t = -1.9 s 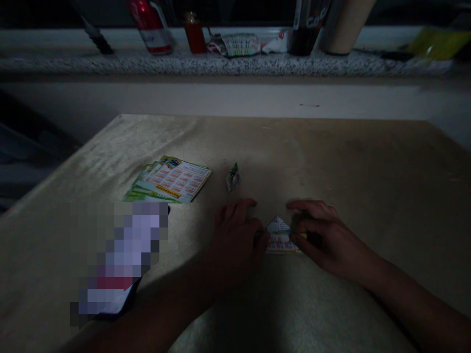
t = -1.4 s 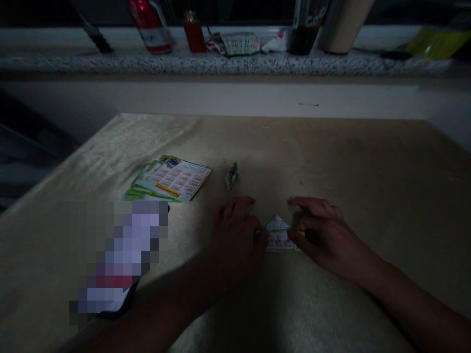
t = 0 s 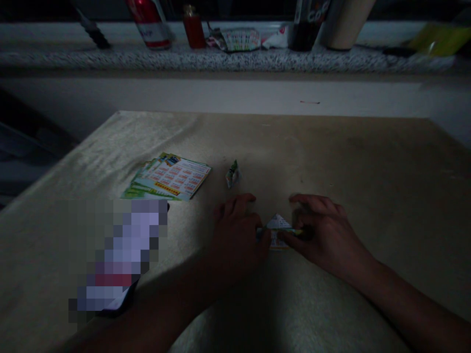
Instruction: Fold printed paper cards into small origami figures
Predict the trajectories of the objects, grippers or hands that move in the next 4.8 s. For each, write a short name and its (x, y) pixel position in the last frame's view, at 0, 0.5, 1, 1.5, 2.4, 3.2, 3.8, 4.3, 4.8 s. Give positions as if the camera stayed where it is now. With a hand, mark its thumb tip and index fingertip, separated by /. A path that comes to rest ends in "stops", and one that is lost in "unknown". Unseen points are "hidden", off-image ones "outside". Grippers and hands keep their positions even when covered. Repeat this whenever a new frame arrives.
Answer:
partly folded printed paper card: (278, 232) (280, 232) (279, 235) (279, 235) (282, 235) (285, 251) (282, 247) (280, 252) (284, 241)
left hand: (268, 232)/(261, 235) (274, 237)/(264, 234) (259, 237)/(253, 239) (251, 237)/(249, 239) (283, 241)/(281, 235) (287, 254)/(283, 233) (283, 234)/(283, 242) (283, 231)/(280, 237) (284, 245)/(278, 237)
right hand: (286, 234)/(298, 237) (286, 234)/(299, 238) (296, 233)/(306, 237) (306, 233)/(314, 239) (291, 242)/(290, 240) (298, 256)/(301, 253) (294, 255)/(298, 252) (292, 259)/(299, 260) (298, 246)/(302, 248)

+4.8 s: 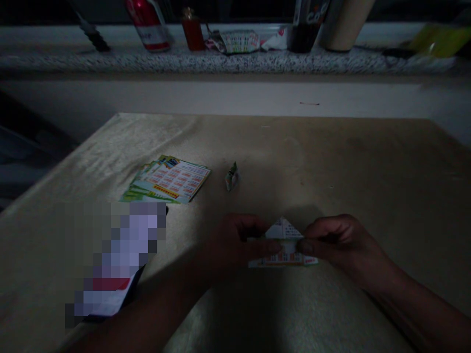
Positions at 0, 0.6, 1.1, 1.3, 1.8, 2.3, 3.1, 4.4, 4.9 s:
partly folded printed paper card: (284, 245) (288, 242) (290, 240) (289, 239) (288, 240) (292, 270) (284, 237) (293, 255) (295, 264)
left hand: (284, 249)/(278, 240) (273, 245)/(268, 223) (270, 248)/(263, 218) (266, 244)/(263, 214) (263, 232)/(260, 213) (272, 242)/(271, 223) (270, 250)/(277, 233) (273, 241)/(271, 238) (272, 235)/(270, 251)
right hand: (299, 250)/(303, 252) (305, 243)/(309, 245) (315, 243)/(313, 243) (313, 242)/(312, 242) (317, 234)/(298, 218) (304, 247)/(293, 241) (305, 235)/(299, 226) (286, 250)/(290, 257) (289, 257)/(302, 268)

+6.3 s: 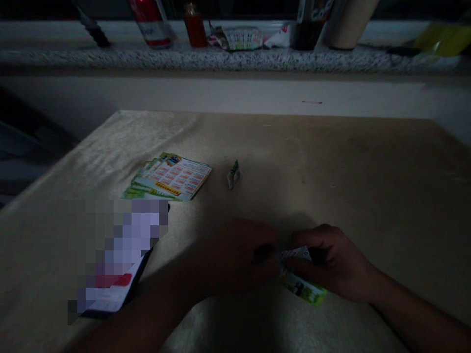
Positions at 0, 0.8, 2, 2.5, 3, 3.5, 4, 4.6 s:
partly folded printed paper card: (296, 270) (294, 268) (286, 233) (274, 235) (274, 244) (275, 248) (274, 246) (271, 242)
left hand: (275, 261)/(266, 264) (275, 261)/(261, 272) (266, 234)/(257, 248) (281, 241)/(274, 248) (285, 249)/(276, 252) (288, 259)/(279, 260) (285, 255)/(277, 262) (282, 249)/(279, 254)
right hand: (286, 265)/(299, 276) (288, 265)/(300, 274) (301, 236)/(301, 230) (292, 240)/(294, 235) (299, 238)/(296, 253) (296, 260)/(300, 272) (300, 257)/(300, 267) (297, 252)/(299, 259)

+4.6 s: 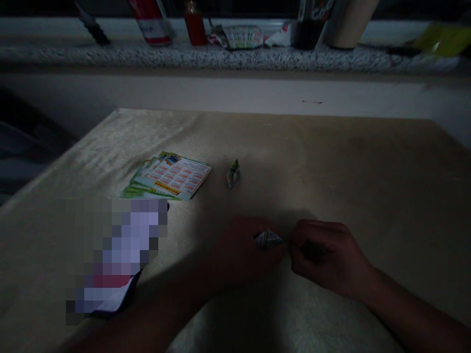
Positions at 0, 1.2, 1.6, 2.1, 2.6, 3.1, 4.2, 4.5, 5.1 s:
partly folded printed paper card: (271, 241) (269, 235) (270, 237) (275, 240) (275, 245) (279, 235) (272, 228) stops
left hand: (282, 248)/(279, 254) (281, 239)/(276, 244) (284, 240)/(279, 247) (285, 245)/(277, 255) (286, 249)/(280, 260) (276, 236)/(273, 224) (250, 244)/(255, 246) stops
right hand: (297, 251)/(299, 258) (297, 240)/(299, 252) (297, 243)/(295, 253) (296, 246)/(301, 260) (298, 250)/(305, 266) (300, 235)/(307, 251) (293, 243)/(287, 243) (293, 249)/(286, 241) (292, 252)/(288, 243)

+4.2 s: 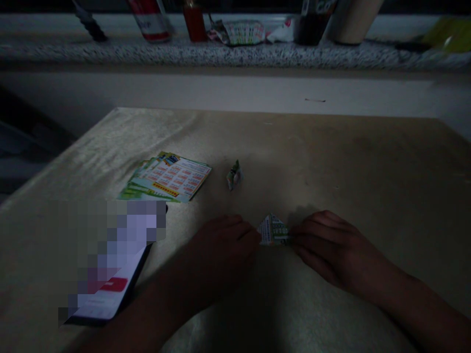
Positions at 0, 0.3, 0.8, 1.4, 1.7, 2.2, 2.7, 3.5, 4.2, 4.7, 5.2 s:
partly folded printed paper card: (274, 231) (273, 233) (273, 233) (272, 231) (272, 230) (272, 229) (273, 228) (273, 228) (274, 228) (274, 225) (286, 237)
left hand: (252, 249)/(257, 250) (251, 249)/(256, 250) (250, 247)/(257, 247) (252, 245)/(258, 245) (254, 242)/(260, 240) (254, 233)/(254, 234) (252, 229)/(248, 234) (255, 231)/(259, 231) (260, 241)/(263, 243) (267, 237)/(269, 236) (268, 242)/(269, 248)
right hand: (296, 248)/(289, 247) (296, 254)/(289, 246) (295, 257)/(290, 247) (297, 246)/(288, 248) (295, 239)/(290, 238) (292, 231)/(292, 232) (290, 231)/(297, 235) (290, 230)/(300, 234) (291, 240)/(289, 237) (292, 235)/(288, 232) (302, 242)/(299, 240)

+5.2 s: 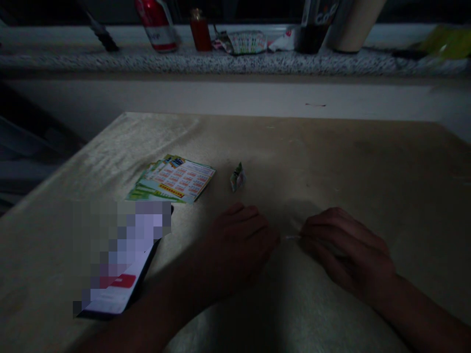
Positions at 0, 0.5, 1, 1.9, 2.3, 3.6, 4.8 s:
partly folded printed paper card: (288, 236) (294, 258) (288, 259) (288, 252) (290, 251) (287, 252) (277, 277)
left hand: (270, 241)/(271, 247) (279, 261)/(273, 273) (278, 263)/(269, 272) (279, 253)/(272, 256) (278, 251)/(284, 252) (276, 250)/(277, 253) (289, 260)/(288, 269)
right hand: (304, 241)/(301, 239) (295, 261)/(290, 264) (293, 259)/(301, 268) (301, 251)/(307, 260) (301, 252)/(307, 261) (302, 246)/(309, 258) (303, 249)/(298, 265)

